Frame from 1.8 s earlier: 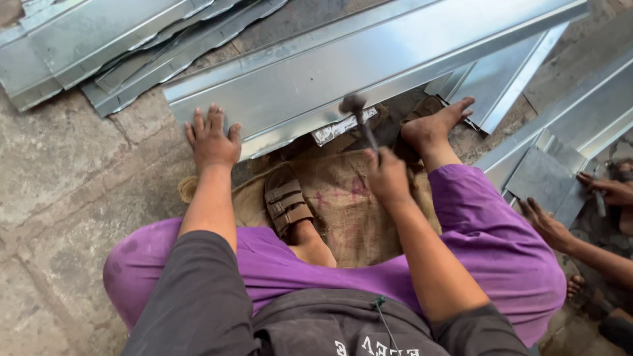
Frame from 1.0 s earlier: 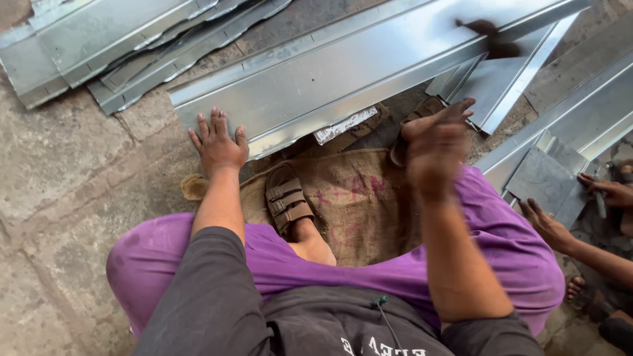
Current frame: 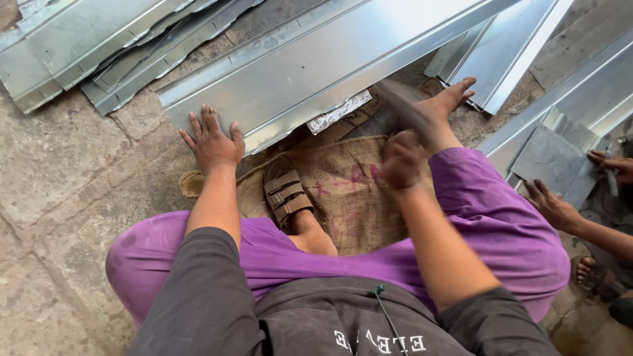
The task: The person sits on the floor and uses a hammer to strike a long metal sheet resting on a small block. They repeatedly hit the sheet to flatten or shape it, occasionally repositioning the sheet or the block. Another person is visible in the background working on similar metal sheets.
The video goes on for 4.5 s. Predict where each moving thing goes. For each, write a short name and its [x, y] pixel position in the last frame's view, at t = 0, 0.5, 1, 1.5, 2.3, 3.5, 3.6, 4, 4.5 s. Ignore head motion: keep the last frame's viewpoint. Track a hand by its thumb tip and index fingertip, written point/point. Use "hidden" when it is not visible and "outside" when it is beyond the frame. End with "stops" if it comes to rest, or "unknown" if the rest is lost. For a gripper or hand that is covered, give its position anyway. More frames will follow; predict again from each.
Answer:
ball-peen hammer: [405, 114] [552, 207] [552, 137] [476, 89] [365, 116] [356, 109] [372, 99] [368, 118] [389, 120]
left hand: [233, 125]/[210, 107] [233, 125]/[209, 107] [232, 126]/[209, 109] [232, 130]/[208, 112] [230, 127]/[205, 109] [233, 124]/[209, 106] [233, 123]/[209, 105] [232, 121]/[209, 104] [261, 156]/[274, 127]
right hand: [404, 146]/[402, 136] [449, 142]/[431, 141] [473, 144]/[452, 138] [417, 147]/[411, 141] [372, 141]/[377, 138] [368, 142]/[372, 140] [380, 138]/[382, 137] [376, 141]/[383, 139] [382, 148]/[387, 156]

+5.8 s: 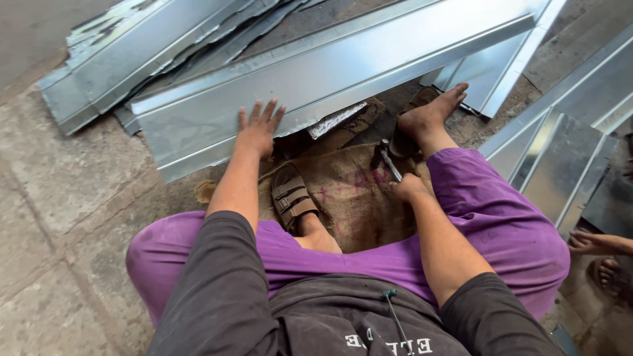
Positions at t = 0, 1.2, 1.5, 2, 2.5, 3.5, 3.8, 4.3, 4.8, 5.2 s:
ball-peen hammer: [390, 165] [391, 110] [382, 105] [463, 31] [359, 121] [575, 105] [363, 121] [560, 188] [568, 107] [373, 98]
long galvanized metal sheet: [331, 75] [321, 79] [312, 76] stops
left hand: [265, 137]/[283, 105] [254, 147]/[277, 117] [240, 142]/[265, 114] [280, 141]/[296, 111] [284, 130]/[299, 106] [284, 133]/[297, 107] [286, 133]/[294, 106] [285, 134]/[294, 106] [286, 134]/[290, 106] [283, 133]/[289, 103]
right hand: [390, 183]/[403, 183] [394, 137]/[401, 121] [389, 132]/[392, 119] [453, 99]/[455, 99] [377, 147]/[380, 141] [513, 131]/[500, 108] [380, 140]/[381, 141] [468, 140]/[450, 128] [496, 125]/[462, 120] [393, 124]/[389, 133]

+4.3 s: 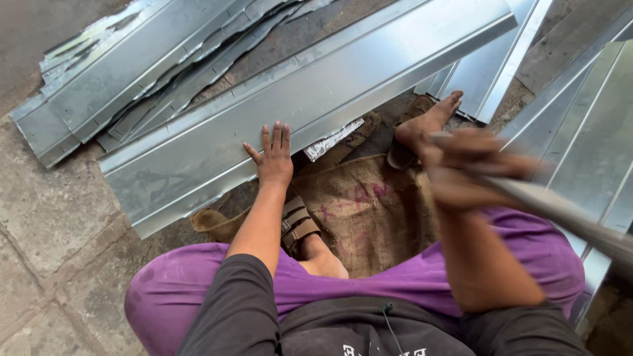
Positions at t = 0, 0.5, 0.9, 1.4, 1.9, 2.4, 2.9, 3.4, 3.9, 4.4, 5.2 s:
ball-peen hammer: [564, 218] [566, 135] [368, 119] [359, 136] [408, 137] [491, 205] [520, 154] [378, 128] [376, 146] [380, 174] [380, 179]
long galvanized metal sheet: [311, 96] [311, 96] [311, 96] [311, 96] [311, 96] [311, 96] [311, 96] [311, 96] [311, 96] [321, 97] [286, 110]
left hand: [278, 154]/[286, 125] [280, 153]/[282, 126] [276, 153]/[281, 122] [279, 152]/[281, 121] [278, 151]/[284, 119] [279, 151]/[282, 121] [279, 152]/[284, 121] [278, 153]/[282, 122] [285, 172]/[284, 138] [290, 156]/[292, 165] [245, 155]/[251, 158]
right hand: [468, 168]/[449, 154] [495, 151]/[460, 145] [388, 145]/[385, 152] [376, 156]/[378, 166] [387, 171]/[385, 165] [413, 187]/[406, 166] [426, 174]/[413, 159] [374, 163]/[379, 168] [382, 169]/[385, 179] [387, 203]/[392, 202] [386, 203]/[391, 199]

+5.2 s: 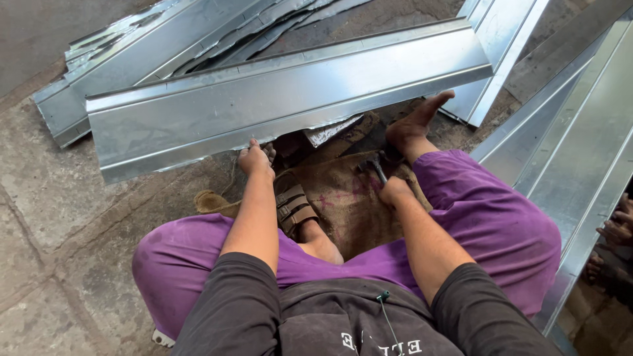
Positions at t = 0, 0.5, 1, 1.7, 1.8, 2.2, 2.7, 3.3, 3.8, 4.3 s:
ball-peen hammer: [378, 171] [370, 171] [379, 188] [379, 188] [379, 188] [379, 188] [379, 188] [382, 186] [382, 186] [483, 101]
long galvanized metal sheet: [292, 99] [264, 122] [277, 107] [261, 105] [263, 101] [272, 93] [262, 103] [262, 103] [255, 107] [255, 107]
left hand: [252, 140]/[258, 143] [204, 183]/[216, 182] [193, 175]/[197, 178] [195, 162]/[168, 179] [206, 139]/[171, 139] [307, 120]/[305, 96] [296, 118]/[315, 99] [304, 123]/[318, 101] [288, 126]/[321, 100] [290, 126]/[324, 100]
right hand: [382, 192]/[387, 189] [377, 189]/[381, 184] [364, 121]/[377, 95] [347, 110]/[352, 89] [345, 111]/[350, 89] [343, 113]/[350, 86] [347, 117]/[353, 89] [375, 176]/[385, 168] [373, 183]/[376, 187] [447, 111]/[460, 86]

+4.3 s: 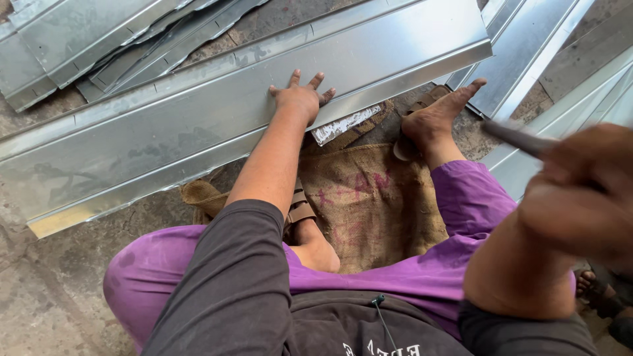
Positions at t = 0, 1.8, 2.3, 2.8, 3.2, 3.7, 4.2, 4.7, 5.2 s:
ball-peen hammer: [564, 153] [588, 109] [407, 107] [408, 94] [367, 130] [435, 160] [495, 183] [478, 153] [377, 139]
right hand: [511, 156]/[538, 128] [504, 163]/[471, 143] [397, 141]/[384, 146] [401, 129]/[390, 135] [370, 137]/[372, 140] [415, 133]/[407, 137] [445, 157]/[421, 144] [431, 155]/[405, 156] [374, 152]/[368, 157]

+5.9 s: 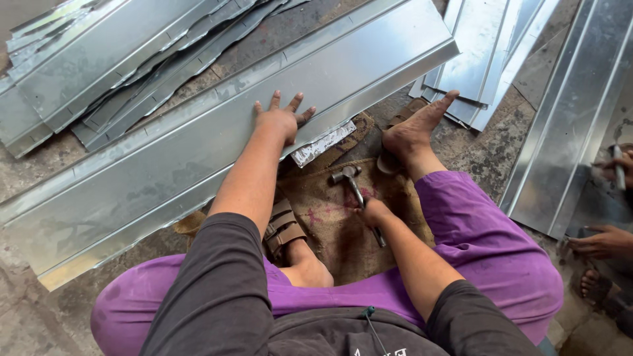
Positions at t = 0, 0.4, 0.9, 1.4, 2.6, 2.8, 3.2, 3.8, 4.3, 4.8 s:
ball-peen hammer: [360, 200] [359, 200] [359, 200] [359, 200] [359, 200] [359, 200] [359, 200] [360, 202] [374, 227] [375, 167]
long galvanized metal sheet: [242, 125] [253, 121] [276, 116] [281, 113] [362, 103] [386, 83] [390, 83] [402, 88] stops
left hand: [285, 141]/[317, 107] [293, 128]/[333, 99] [316, 137]/[323, 102] [110, 202]/[90, 222] [160, 137]/[161, 152] [197, 152]/[202, 163] [239, 157]/[230, 168] [245, 138]/[230, 148] [262, 134]/[252, 145] [259, 135]/[249, 147]
right hand: [355, 209]/[360, 204] [358, 184]/[362, 179] [281, 179]/[274, 185] [277, 165]/[269, 171] [379, 138]/[376, 141] [399, 120]/[395, 122] [404, 138]/[400, 141] [355, 191]/[363, 185] [390, 227]/[389, 212] [366, 142]/[370, 132]

